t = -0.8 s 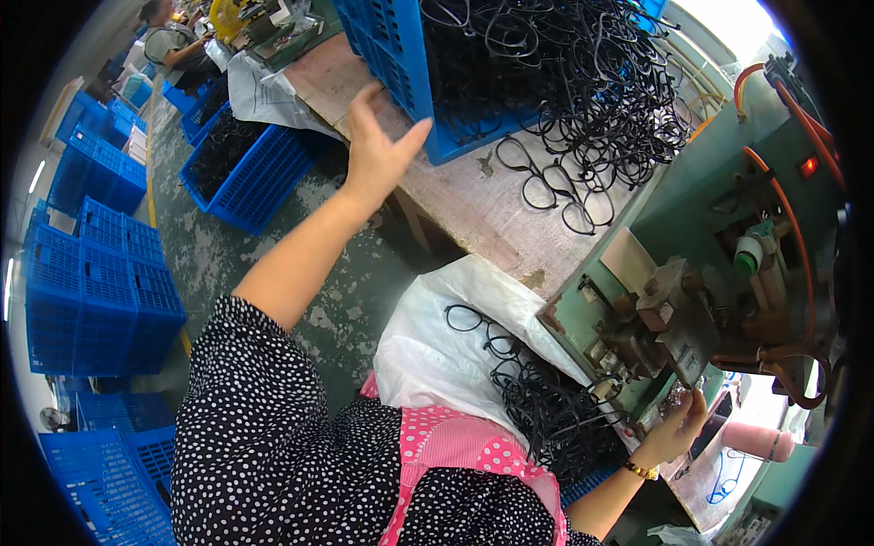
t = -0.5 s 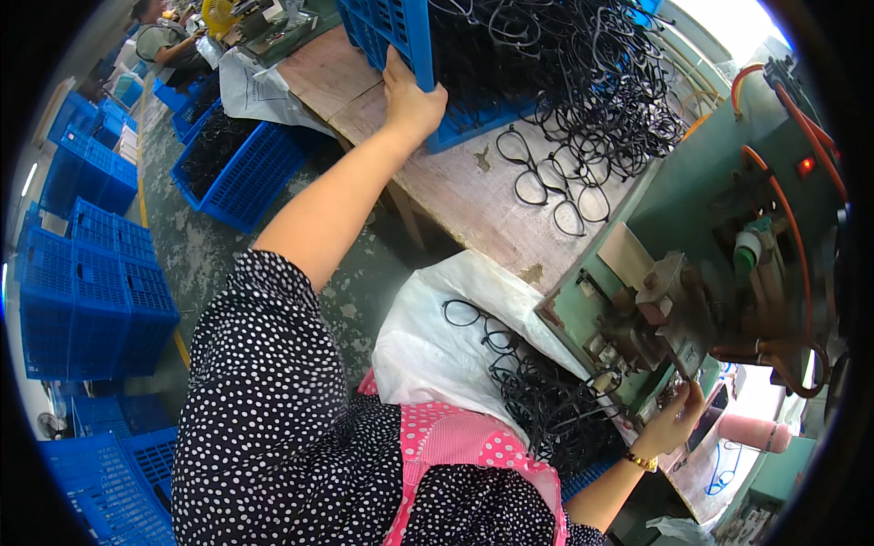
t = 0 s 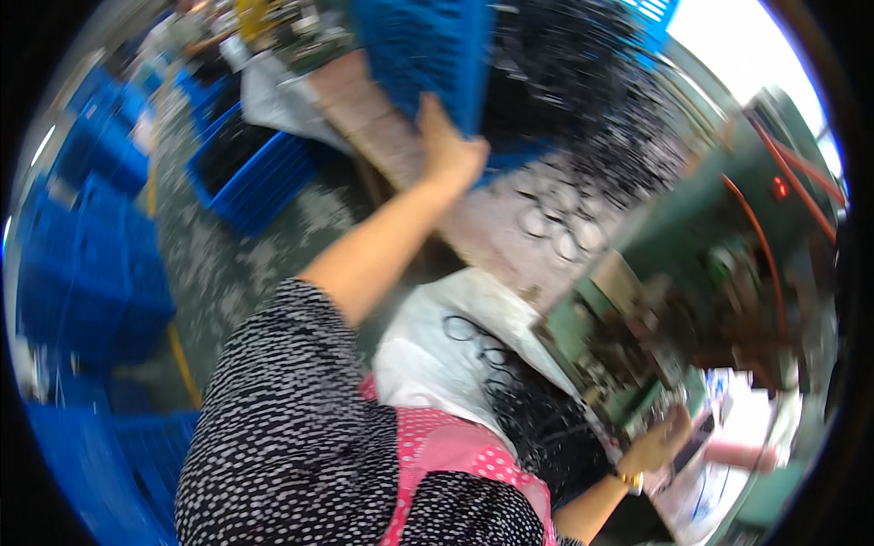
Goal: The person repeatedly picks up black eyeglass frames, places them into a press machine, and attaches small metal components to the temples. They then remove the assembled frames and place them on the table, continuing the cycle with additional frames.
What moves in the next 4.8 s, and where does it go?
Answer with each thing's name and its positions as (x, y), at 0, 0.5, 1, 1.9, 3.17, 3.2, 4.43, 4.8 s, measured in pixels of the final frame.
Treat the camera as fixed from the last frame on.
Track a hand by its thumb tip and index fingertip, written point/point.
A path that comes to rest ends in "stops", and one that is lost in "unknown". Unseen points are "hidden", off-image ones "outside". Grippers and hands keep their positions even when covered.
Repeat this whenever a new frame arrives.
large blue plastic crate of eyeglass frames: (498, 75) (498, 12) stops
black eyeglass frame: (533, 210) (533, 210) (564, 221) (542, 250) (697, 365) (697, 365) (695, 380) (695, 380)
black eyeglass frame: (560, 232) (560, 232) (560, 232) (560, 232) (560, 232) (560, 232) (554, 224) (557, 203)
left hand: (474, 141)/(425, 97) (545, 251)/(545, 225) (560, 256)/(550, 242) (531, 253)/(538, 257) (663, 370)/(675, 362) (663, 370)/(675, 361) (557, 243)/(560, 222) (544, 220)/(561, 197)
right hand: (674, 412)/(680, 407) (687, 407)/(686, 400) (677, 410)/(683, 405) (662, 411)/(668, 408) (681, 400)/(701, 387) (683, 407)/(704, 395) (663, 413)/(668, 409) (663, 416)/(667, 409)

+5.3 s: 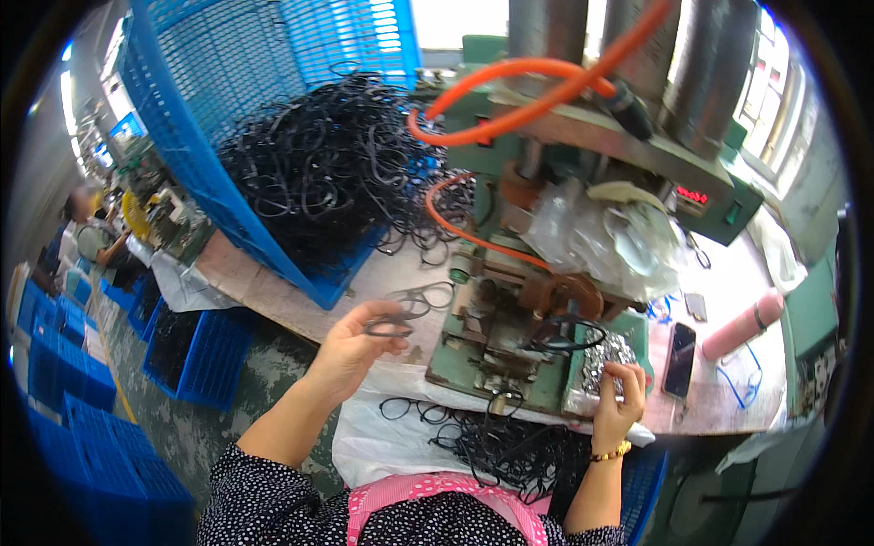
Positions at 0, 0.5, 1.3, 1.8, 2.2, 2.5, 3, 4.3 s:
black eyeglass frame: (389, 325) (400, 319) (427, 246) (525, 327) (539, 340) (553, 338) (570, 335) (570, 335)
black eyeglass frame: (423, 299) (423, 299) (423, 299) (423, 299) (423, 299) (423, 299) (410, 288) (387, 293)
left hand: (390, 326)/(399, 309) (397, 321)/(405, 313) (443, 277)/(450, 260) (514, 351)/(518, 336) (526, 359)/(526, 340) (534, 359)/(535, 339) (406, 325)/(404, 307) (383, 300)/(390, 293)
right hand: (608, 374)/(608, 368) (590, 365)/(591, 354) (524, 343)/(562, 302) (574, 350)/(590, 318) (623, 376)/(629, 363) (592, 378)/(598, 376) (595, 374)/(600, 373) (580, 376)/(588, 368)

